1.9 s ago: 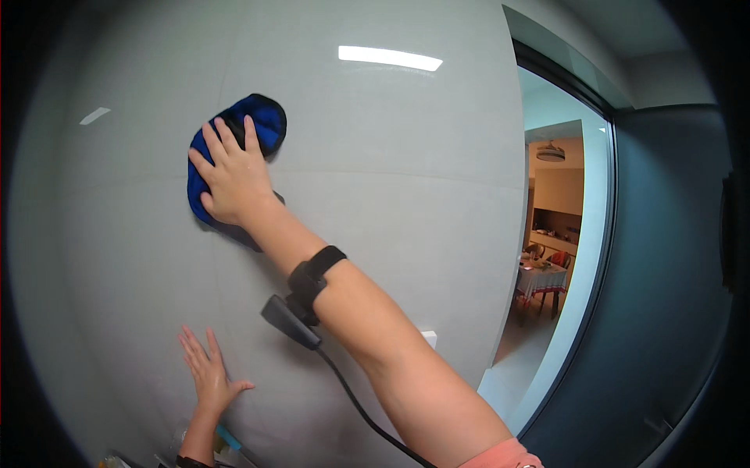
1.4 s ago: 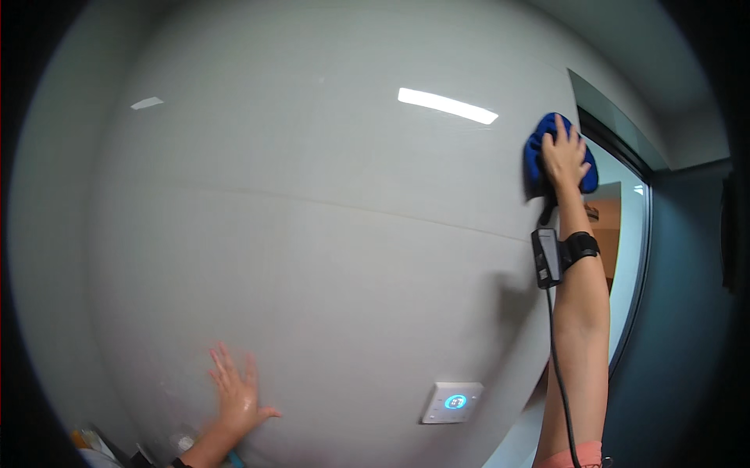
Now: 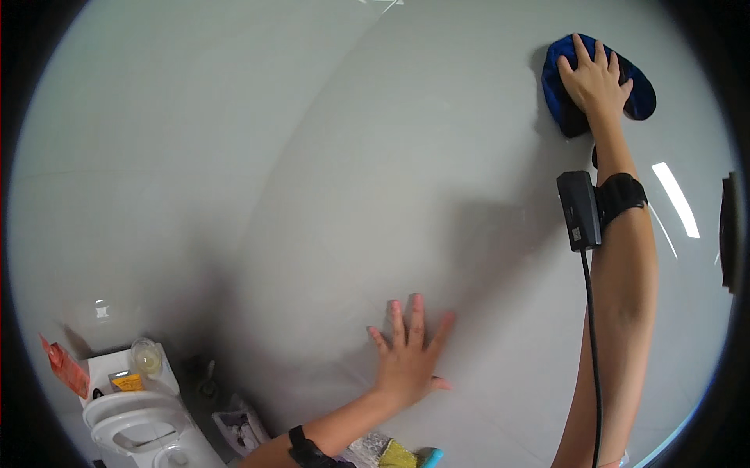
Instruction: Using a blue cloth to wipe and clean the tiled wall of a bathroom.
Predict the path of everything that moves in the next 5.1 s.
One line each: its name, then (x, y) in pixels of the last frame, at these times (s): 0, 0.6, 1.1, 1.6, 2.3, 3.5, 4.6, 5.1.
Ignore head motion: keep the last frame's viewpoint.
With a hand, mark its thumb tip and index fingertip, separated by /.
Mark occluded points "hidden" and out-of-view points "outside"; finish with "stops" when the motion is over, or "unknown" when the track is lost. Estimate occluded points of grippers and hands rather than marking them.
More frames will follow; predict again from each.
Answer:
blue and black cleaning cloth: (592, 82) (317, 121) (452, 150) (609, 304) (311, 203) (477, 393) (231, 404) (330, 313)
left hand: (448, 385)/(448, 316) (451, 356)/(441, 297) (432, 340)/(421, 265) (335, 302)/(318, 238) (260, 384)/(234, 347) (233, 446)/(213, 415) (227, 402)/(245, 395) (337, 321)/(327, 302)
right hand: (566, 60)/(579, 35) (306, 135)/(310, 105) (457, 159)/(450, 125) (613, 280)/(641, 253) (308, 149)/(323, 115) (477, 403)/(462, 375) (250, 418)/(245, 390) (553, 321)/(579, 290)

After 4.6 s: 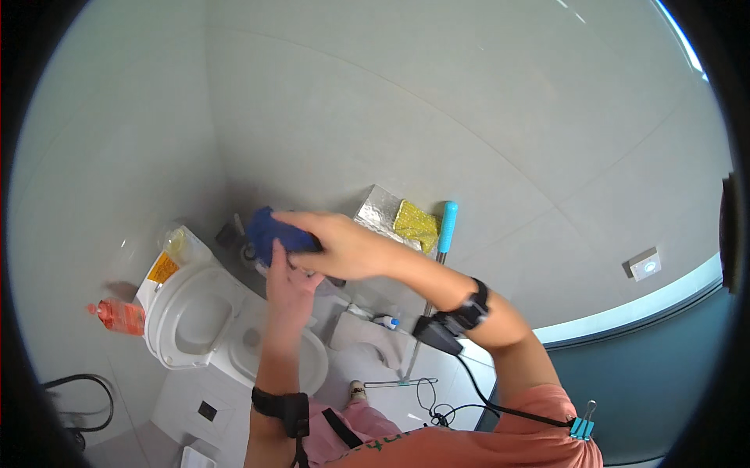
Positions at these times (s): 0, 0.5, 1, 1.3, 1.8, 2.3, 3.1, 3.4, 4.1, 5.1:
blue and black cleaning cloth: (281, 238) (370, 104) (381, 110) (445, 131) (368, 105) (386, 93) (386, 92) (397, 93) (387, 87) (389, 83)
left hand: (275, 241)/(291, 226) (381, 111)/(365, 94) (399, 129)/(391, 116) (436, 147)/(427, 115) (391, 105)/(367, 106) (406, 104)/(380, 99) (400, 99)/(381, 91) (411, 103)/(389, 93) (399, 97)/(379, 87) (400, 94)/(379, 83)
right hand: (306, 246)/(293, 214) (604, 126)/(630, 103) (604, 127)/(627, 103) unknown

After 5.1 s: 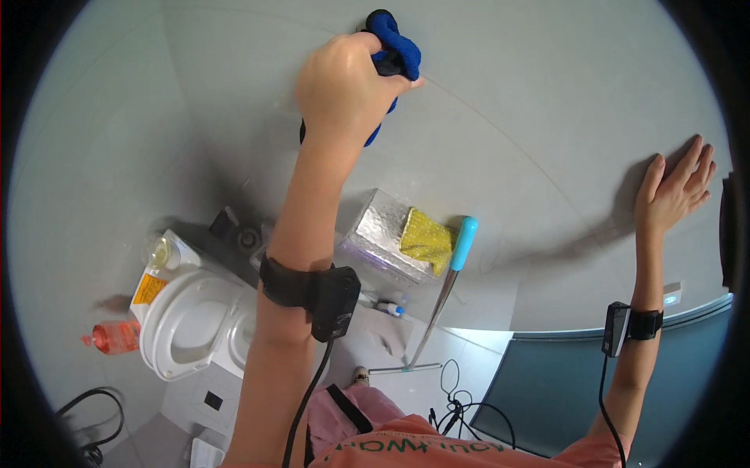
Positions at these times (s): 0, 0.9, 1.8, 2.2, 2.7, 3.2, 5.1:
blue and black cleaning cloth: (393, 61) (403, 60) (400, 64) (351, 99) (347, 111) (375, 67) (375, 62)
left hand: (407, 76)/(378, 61) (421, 85)/(395, 67) (421, 84)/(393, 69) (375, 77)/(342, 65) (372, 72)/(341, 59) (391, 82)/(362, 67) (392, 85)/(367, 71)

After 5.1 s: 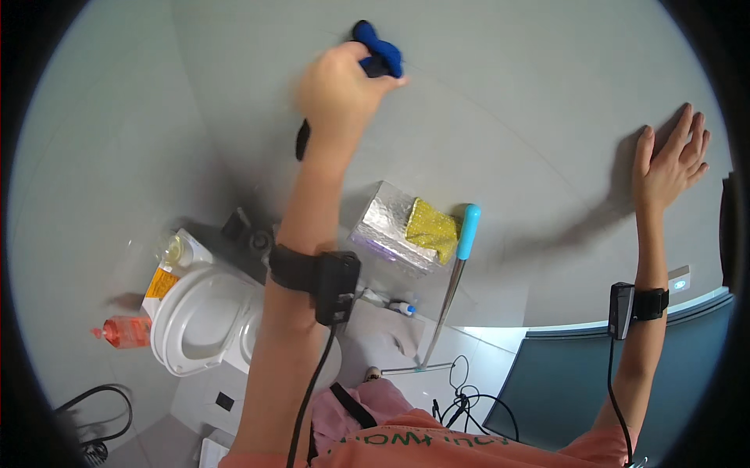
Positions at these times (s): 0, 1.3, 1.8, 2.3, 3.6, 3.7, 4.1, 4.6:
blue and black cleaning cloth: (377, 61) (399, 65) (395, 73) (357, 101) (365, 108) (364, 89) (376, 85) (386, 99)
left hand: (394, 82)/(371, 70) (422, 87)/(394, 70) (409, 88)/(384, 74) (383, 83)/(354, 70) (392, 96)/(372, 86) (389, 97)/(369, 88) (391, 97)/(372, 88) (399, 101)/(381, 95)

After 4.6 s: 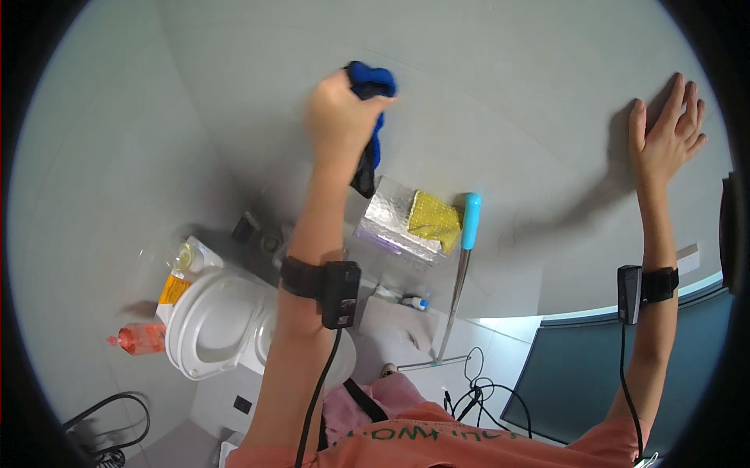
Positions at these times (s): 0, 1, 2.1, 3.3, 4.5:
blue and black cleaning cloth: (373, 94) (387, 77) (318, 98) (329, 85) (327, 92)
left hand: (385, 95)/(367, 90) (404, 88)/(385, 81) (365, 80)/(328, 53) (394, 103)/(335, 82) (336, 57)/(323, 65)

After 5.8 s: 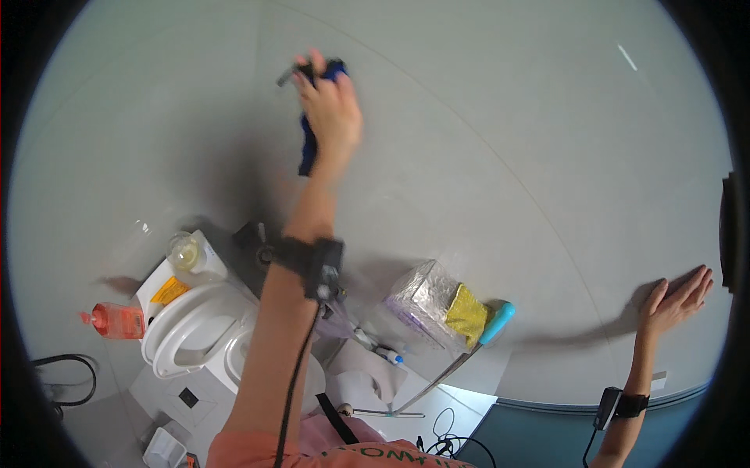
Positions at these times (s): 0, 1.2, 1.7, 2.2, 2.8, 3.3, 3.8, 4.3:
blue and black cleaning cloth: (316, 99) (253, 94) (276, 191) (431, 196) (244, 52) (291, 184) (371, 226) (440, 209)
left hand: (351, 79)/(319, 52) (257, 86)/(252, 92) (284, 192)/(276, 192) (481, 215)/(487, 184) (260, 47)/(256, 47) (296, 180)/(289, 176) (379, 210)/(365, 209) (480, 221)/(442, 178)

